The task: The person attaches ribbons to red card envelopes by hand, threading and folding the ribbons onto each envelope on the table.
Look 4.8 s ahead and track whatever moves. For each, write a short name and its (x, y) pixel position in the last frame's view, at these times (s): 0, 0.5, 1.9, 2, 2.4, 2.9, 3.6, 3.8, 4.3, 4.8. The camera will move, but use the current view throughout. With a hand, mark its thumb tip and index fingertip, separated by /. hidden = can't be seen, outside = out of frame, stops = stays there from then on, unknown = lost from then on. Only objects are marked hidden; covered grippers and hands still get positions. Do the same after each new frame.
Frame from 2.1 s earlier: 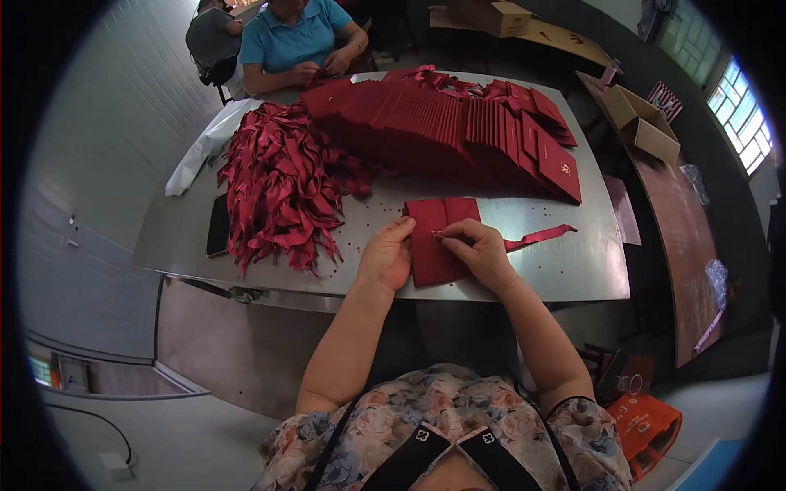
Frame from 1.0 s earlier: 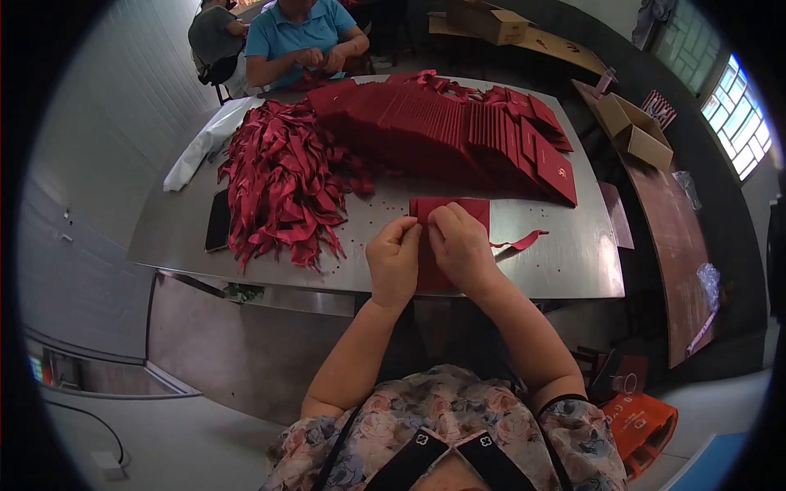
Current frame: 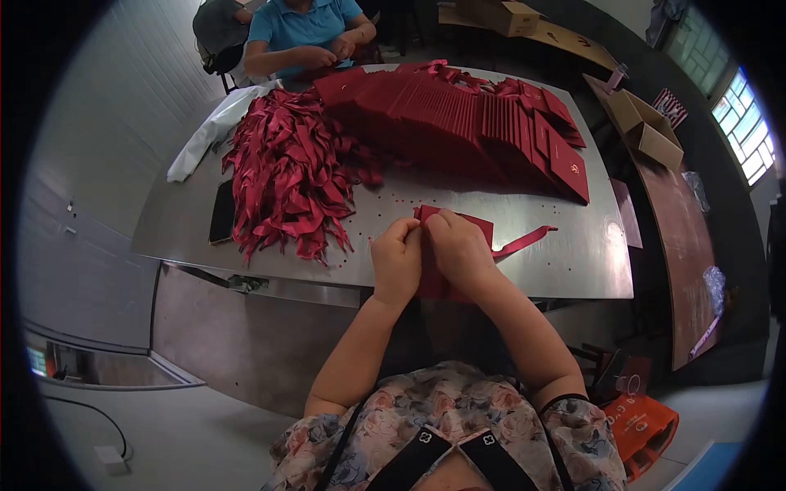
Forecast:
red paper gift bag with gold logo: (452, 250) (447, 265) (453, 264) (453, 264) (453, 264) (456, 261) (478, 254) (479, 251) (474, 246) (474, 238)
red satin ribbon: (510, 248) (513, 257) (470, 258) (470, 258) (472, 262) (460, 283) (487, 237) (486, 236) (482, 228) (477, 224)
left hand: (418, 227)/(419, 223) (423, 237)/(430, 229) (374, 238)/(371, 231) (361, 245)/(357, 241) (347, 269)/(344, 269) (415, 283)/(410, 283) (435, 268)/(432, 264) (433, 266)/(429, 256) (430, 260)/(426, 251) (430, 259)/(429, 257)
right hand: (435, 239)/(433, 231) (437, 239)/(440, 235) (482, 247)/(492, 219) (526, 244)/(528, 225) (531, 263)/(529, 257) (498, 286)/(487, 276) (462, 279)/(466, 269) (465, 284)/(467, 272) (463, 283)/(465, 271) (475, 264)/(469, 254)

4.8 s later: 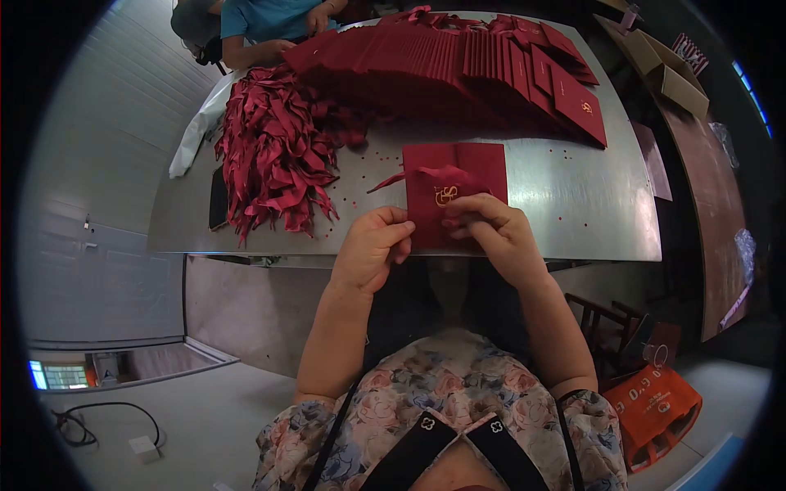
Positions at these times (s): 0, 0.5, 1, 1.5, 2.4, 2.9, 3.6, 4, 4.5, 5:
red paper gift bag with gold logo: (456, 194) (450, 205) (454, 204) (454, 193) (458, 198) (458, 202) (410, 205) (428, 207) stops
red satin ribbon: (454, 177) (453, 178) (451, 183) (446, 182) (453, 179) (441, 182) (417, 193) (429, 187) (432, 194) (422, 190)
left hand: (412, 221)/(411, 219) (413, 219)/(415, 223) (417, 223)/(420, 221) (416, 224)/(420, 222) (416, 222)/(418, 216) (419, 233)/(426, 230) (373, 239)/(372, 238) (408, 237)/(411, 235) (387, 250)/(387, 261) (386, 256)/(382, 258)
right hand: (461, 224)/(452, 212) (452, 230)/(453, 219) (441, 235)/(450, 229) (422, 226)/(430, 220) (424, 234)/(423, 225) (428, 228)/(429, 210) (444, 240)/(462, 179) (447, 227)/(454, 184) (443, 232)/(450, 189) (423, 203)/(432, 201)

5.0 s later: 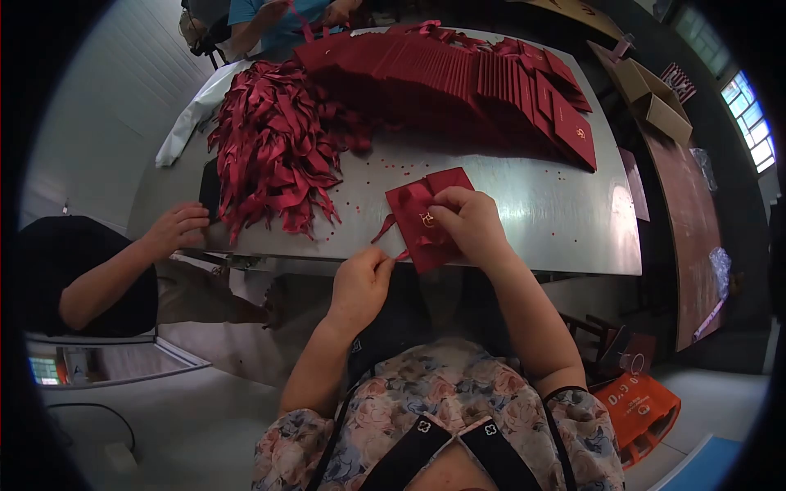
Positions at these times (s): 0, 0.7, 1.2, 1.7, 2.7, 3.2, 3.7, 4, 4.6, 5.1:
red paper gift bag with gold logo: (435, 220) (425, 220) (422, 223) (421, 229) (466, 189) (457, 213) (457, 213) (457, 213) (467, 217) (471, 219)
red satin ribbon: (430, 200) (427, 199) (424, 209) (371, 243) (402, 184) (399, 205) (399, 205) (399, 205) (408, 184) (417, 164)
red satin ribbon: hidden hidden hidden hidden (260, 207) (316, 195) (503, 233) (527, 240) (560, 223) (550, 224)
left hand: (391, 262)/(385, 264) (374, 242)/(369, 244) (357, 250)/(352, 248) (336, 283)/(331, 283) (268, 212)/(260, 201) (320, 187)/(327, 184) (454, 162)/(468, 142) (456, 150)/(460, 150) (429, 187)/(426, 177) (435, 180)/(431, 177)
right hand: (431, 213)/(439, 211) (447, 186)/(435, 178) (448, 192)/(438, 179) (445, 196)/(438, 182) (486, 150)/(481, 141) (356, 183)/(334, 126) (468, 171)/(467, 152) (530, 183)/(530, 176) (483, 181)/(478, 172) (464, 191)/(466, 190)

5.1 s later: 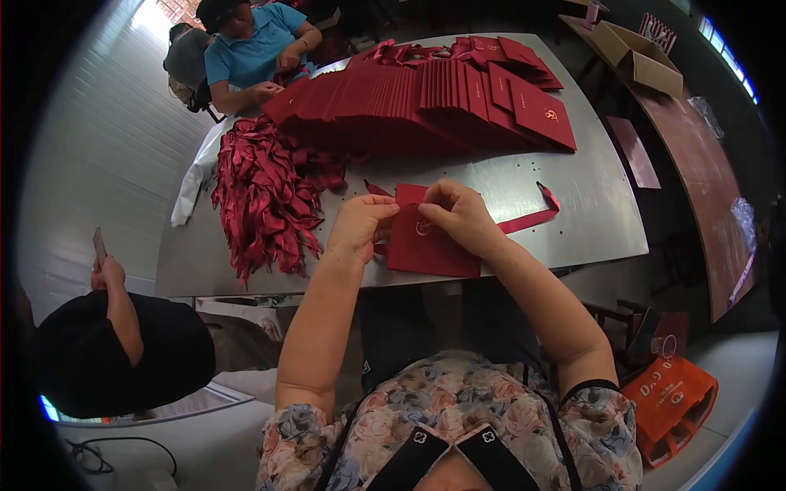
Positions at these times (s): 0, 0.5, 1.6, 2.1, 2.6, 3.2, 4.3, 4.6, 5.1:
red satin ribbon: (377, 193) (385, 195) (382, 196) (386, 196) (386, 265) (382, 273) (381, 275) (379, 272) (381, 226)
red satin ribbon: (522, 222) (522, 225) (496, 229) (496, 225) (497, 233) (494, 232) (450, 232) (447, 230) (434, 212)
left hand: (396, 204)/(394, 201) (395, 202)/(397, 199) (390, 211)/(393, 208) (393, 213)/(396, 210) (393, 227)/(402, 218) (381, 235)/(385, 230) (362, 237)/(357, 236) (362, 229)/(357, 227) (368, 221)/(371, 215)
right hand: (423, 209)/(427, 207) (419, 211)/(418, 210) (403, 213)/(408, 211) (403, 219)/(411, 222) (408, 218)/(407, 214) (405, 235)/(406, 214) (520, 195)/(540, 202) (528, 200)/(531, 201) (443, 200)/(441, 186)

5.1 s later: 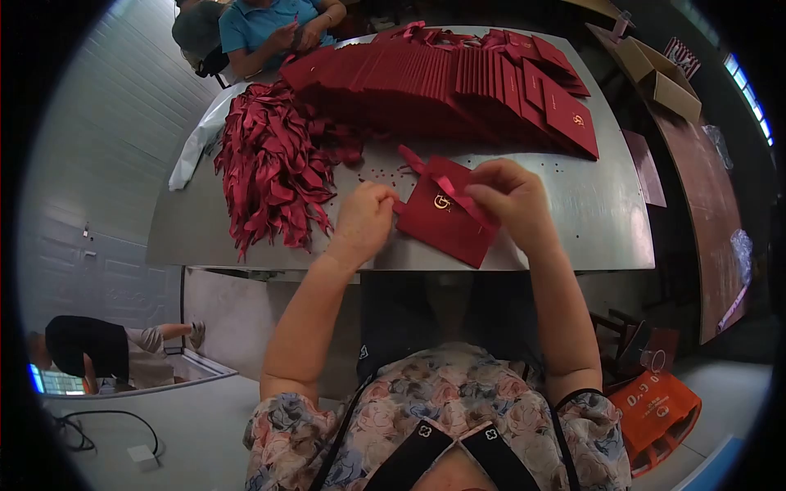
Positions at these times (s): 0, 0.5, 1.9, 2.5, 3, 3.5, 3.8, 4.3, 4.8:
red satin ribbon: (400, 207) (378, 194) (395, 180) stops
red satin ribbon: (462, 200) (450, 189) (436, 197) stops
left hand: (388, 200)/(390, 195) (404, 217)/(403, 208) (402, 222)/(399, 232) (397, 220)/(396, 219) (408, 240)/(405, 218) (403, 237)/(394, 232) (395, 228)/(396, 223) (403, 229)/(400, 202) (402, 232)/(406, 200)
right hand: (473, 189)/(472, 174) (443, 225)/(444, 211) (433, 232)/(433, 225) stops

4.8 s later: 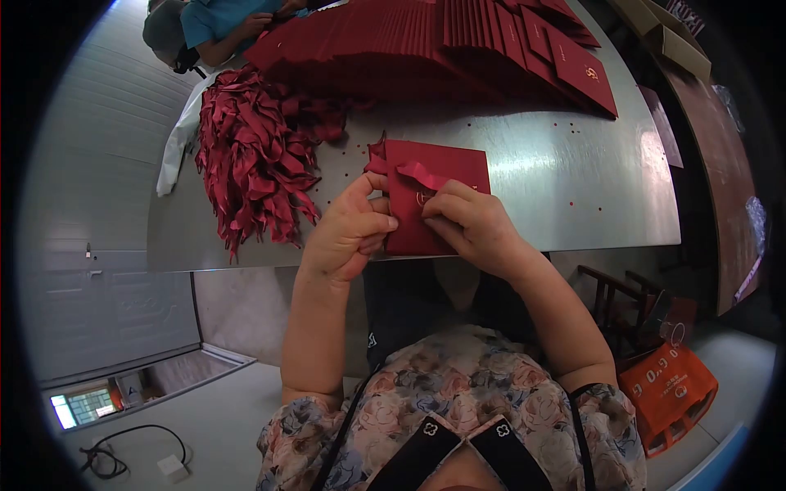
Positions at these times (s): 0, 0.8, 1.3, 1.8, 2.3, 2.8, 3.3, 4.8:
red paper gift bag with gold logo: (437, 196) (444, 209) (435, 209) (436, 206) (447, 208) (449, 213) (446, 205) (433, 180)
red satin ribbon: (376, 158) (380, 179) (369, 177) (369, 177) (382, 182) (381, 191) (384, 182) (366, 175)
red satin ribbon: (427, 177) (433, 184) (421, 184) (419, 183) (426, 190) (420, 191) (431, 192) (411, 174)
left hand: (393, 222)/(395, 181) (398, 224)/(392, 206) (399, 224)/(392, 212) (405, 236)/(402, 229) (406, 230)/(404, 220) (407, 230)/(399, 222) (411, 227)/(404, 220) (396, 222)/(405, 217)
right hand: (434, 221)/(433, 214) (428, 228)/(427, 223) (435, 234)/(432, 226) (428, 229)/(435, 225) (430, 233)/(436, 229) (431, 237)/(436, 235) (436, 249)/(431, 240) (424, 225)/(427, 215)

